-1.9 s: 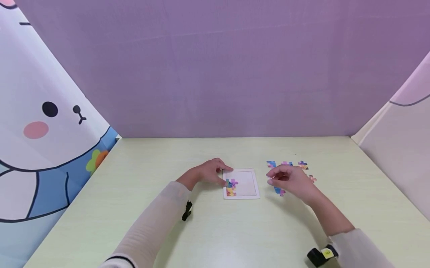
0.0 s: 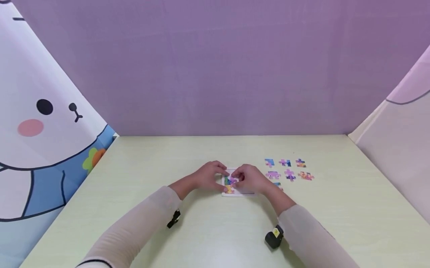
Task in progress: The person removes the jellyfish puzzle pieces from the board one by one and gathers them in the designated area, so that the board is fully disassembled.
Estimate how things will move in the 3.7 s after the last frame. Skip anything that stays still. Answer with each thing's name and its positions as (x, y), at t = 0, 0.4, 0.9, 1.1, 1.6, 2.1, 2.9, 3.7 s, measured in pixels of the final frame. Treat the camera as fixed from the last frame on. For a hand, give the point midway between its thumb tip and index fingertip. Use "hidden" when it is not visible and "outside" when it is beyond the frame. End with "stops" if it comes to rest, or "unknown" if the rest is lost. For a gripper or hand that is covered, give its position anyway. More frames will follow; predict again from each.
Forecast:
green and purple puzzle piece: (230, 180) (230, 180) (232, 179) (235, 179) (243, 181) (254, 183) (275, 181) (291, 182)
right hand: (231, 183) (232, 182) (236, 178) (239, 178) (247, 181) (258, 183) (280, 182) (295, 182)

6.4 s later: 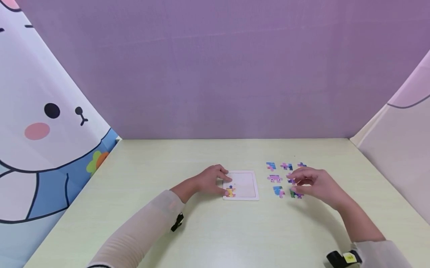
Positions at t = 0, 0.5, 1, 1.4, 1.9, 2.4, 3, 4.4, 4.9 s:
yellow and orange puzzle piece: (230, 192) (230, 192) (230, 192) (230, 192) (230, 192) (232, 191) (233, 190) (251, 189) hidden
right hand: (289, 183) (274, 184) (258, 184) (245, 187) (234, 190) (232, 191) (233, 189) (252, 185) unknown

